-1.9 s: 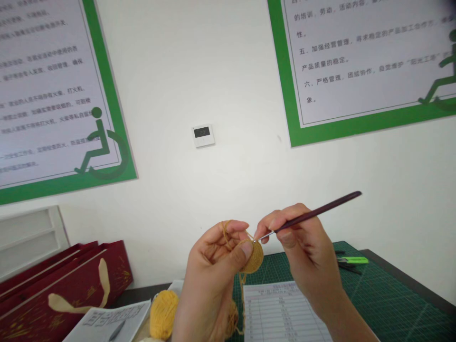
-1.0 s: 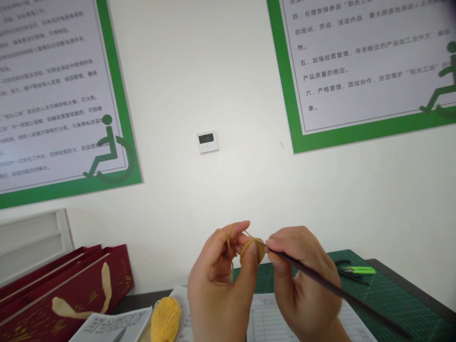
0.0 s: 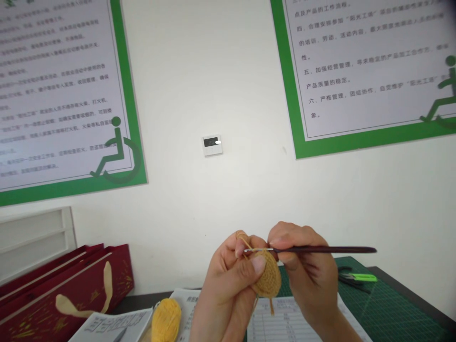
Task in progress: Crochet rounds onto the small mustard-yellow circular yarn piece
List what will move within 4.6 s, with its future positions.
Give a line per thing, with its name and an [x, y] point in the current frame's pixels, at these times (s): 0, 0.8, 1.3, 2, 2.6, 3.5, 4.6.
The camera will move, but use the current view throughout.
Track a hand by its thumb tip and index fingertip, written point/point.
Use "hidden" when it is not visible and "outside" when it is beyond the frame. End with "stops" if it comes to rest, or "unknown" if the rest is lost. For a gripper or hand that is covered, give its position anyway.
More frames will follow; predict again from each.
crochet hook with dark maroon handle: [310, 249] [297, 234] [298, 230] [299, 225] [323, 293] [354, 253] [314, 234]
small mustard-yellow crocheted circle: [266, 275] [275, 270] [274, 267] [269, 268] [273, 266] [271, 263] [271, 279]
left hand: [265, 256]/[247, 256] [272, 248]/[255, 258] [275, 247]/[253, 221] [268, 245]/[251, 224] [270, 245]/[251, 225] [271, 245]/[240, 216] [274, 260]/[263, 225]
right hand: [281, 254]/[276, 254] [285, 236]/[277, 242] [292, 230]/[283, 237] [295, 222]/[288, 231] [290, 266]/[282, 266] [306, 246]/[299, 246] [316, 233]/[307, 244]

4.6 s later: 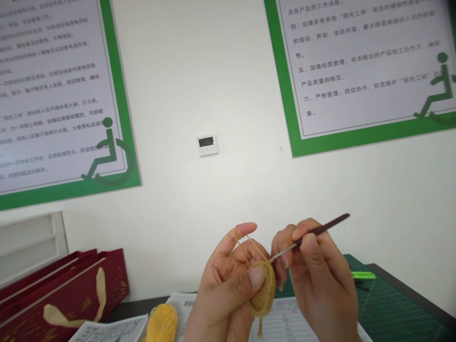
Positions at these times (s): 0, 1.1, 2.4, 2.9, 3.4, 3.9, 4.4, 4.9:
crochet hook with dark maroon handle: [308, 237] [341, 280] [308, 261] [301, 234] [303, 228] [347, 256] [301, 296] [291, 230]
small mustard-yellow crocheted circle: [262, 288] [267, 270] [265, 265] [265, 285] [267, 269] [264, 269] [259, 269] [261, 273]
left hand: [265, 267]/[254, 229] [265, 248]/[250, 231] [264, 249]/[246, 226] [266, 270]/[258, 240] [268, 250]/[255, 235] [264, 249]/[255, 238] [259, 250]/[244, 224] [264, 251]/[252, 233]
right hand: [311, 236]/[301, 248] [287, 262]/[278, 263] [271, 253]/[270, 254] [302, 227]/[295, 243] [292, 229]/[286, 236] [297, 253]/[286, 255] [271, 266]/[270, 278] [286, 222]/[283, 248]

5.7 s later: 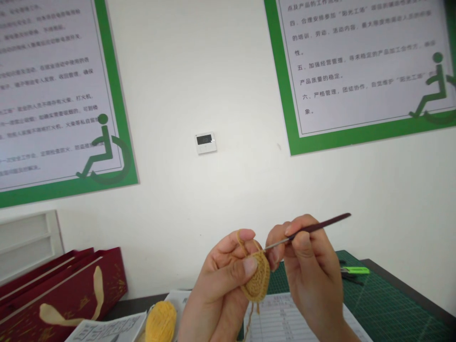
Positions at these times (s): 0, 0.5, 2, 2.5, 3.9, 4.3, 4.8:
crochet hook with dark maroon handle: [306, 231] [296, 229] [324, 237] [318, 294] [296, 223] [299, 223] [314, 291]
small mustard-yellow crocheted circle: [256, 276] [261, 266] [258, 261] stops
left hand: [258, 260]/[252, 236] [263, 248]/[254, 239] [261, 247]/[251, 236] [260, 247]/[243, 258] [260, 246]/[247, 225] [259, 245]/[247, 226] [261, 245]/[242, 224]
right hand: [303, 231]/[292, 239] [283, 231]/[274, 236] [295, 235]/[285, 239] [266, 260]/[262, 266] [287, 226]/[280, 233] [288, 226]/[281, 233] [267, 259]/[262, 267]

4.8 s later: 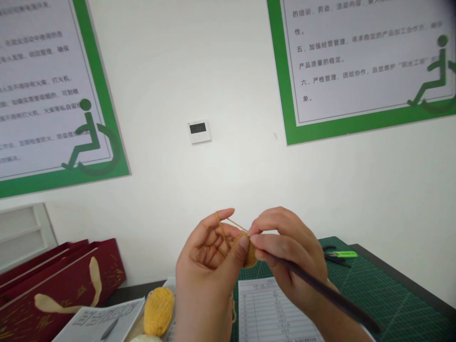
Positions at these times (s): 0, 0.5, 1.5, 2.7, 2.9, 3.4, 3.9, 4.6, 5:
crochet hook with dark maroon handle: [306, 277] [294, 275] [309, 234] [309, 211] [321, 284] [289, 279] [274, 220] [292, 218] [292, 217]
small mustard-yellow crocheted circle: [249, 252] [245, 244] [250, 260] [253, 254] [253, 254] [246, 242] [253, 253] [252, 268] [257, 254]
left hand: [253, 233]/[234, 212] [249, 230]/[222, 202] [253, 243]/[247, 207] [257, 233]/[243, 209] [256, 232]/[239, 207] [256, 233]/[234, 203] [256, 234]/[239, 206] [256, 250]/[250, 219] [256, 231]/[248, 213]
right hand: [259, 246]/[253, 255] [265, 246]/[258, 247] [289, 235]/[283, 235] [293, 218]/[284, 222] [266, 254]/[264, 256] [264, 246]/[257, 251] [266, 210]/[269, 231] [292, 209]/[285, 229] [281, 219]/[273, 224]

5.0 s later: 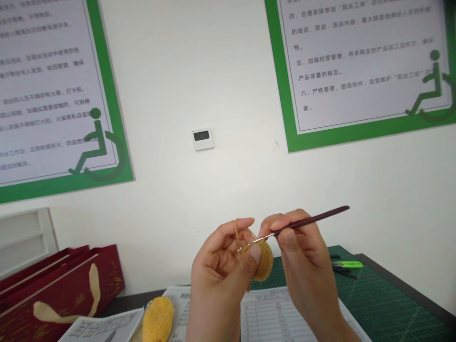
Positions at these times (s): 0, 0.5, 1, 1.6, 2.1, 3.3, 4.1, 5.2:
crochet hook with dark maroon handle: [294, 225] [339, 241] [310, 286] [278, 222] [308, 255] [328, 231] [342, 253] [300, 231]
small mustard-yellow crocheted circle: [261, 261] [260, 263] [257, 261] [259, 260] [263, 268] [258, 261] [256, 255] [258, 277]
left hand: [260, 239]/[251, 221] [259, 241]/[249, 225] [262, 243]/[245, 215] [261, 241]/[241, 212] [264, 252]/[255, 217] [257, 240]/[245, 218] [263, 240]/[244, 213] [258, 257]/[252, 218]
right hand: [283, 228]/[276, 232] [294, 242]/[285, 244] [271, 254]/[268, 263] [274, 213]/[276, 242] [284, 254]/[279, 250] [293, 234]/[283, 236] [289, 241]/[283, 241] [306, 224]/[296, 242]

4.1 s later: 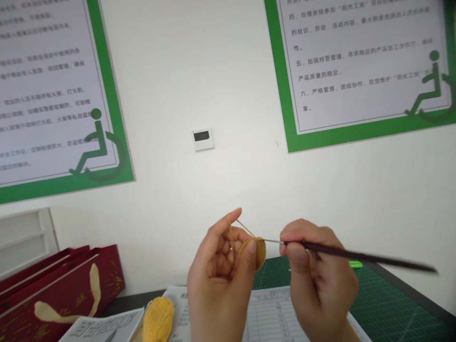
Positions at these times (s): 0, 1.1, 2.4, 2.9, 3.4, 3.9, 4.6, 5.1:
crochet hook with dark maroon handle: [338, 253] [298, 231] [302, 302] [295, 281] [288, 235] [308, 237] [280, 225] [300, 217]
small mustard-yellow crocheted circle: [255, 255] [257, 276] [253, 258] [251, 251] [259, 260] [258, 267] [260, 263] [260, 259]
left hand: [261, 239]/[243, 213] [256, 256]/[251, 219] [262, 243]/[240, 214] [258, 240]/[233, 210] [258, 241]/[240, 212] [255, 250]/[251, 219] [261, 241]/[235, 204] [260, 240]/[239, 211]
right hand: [288, 241]/[282, 241] [304, 224]/[294, 241] [268, 253]/[258, 264] [268, 253]/[263, 256] [268, 232]/[267, 238] [294, 239]/[285, 239] [275, 227]/[267, 235] [292, 220]/[283, 228]

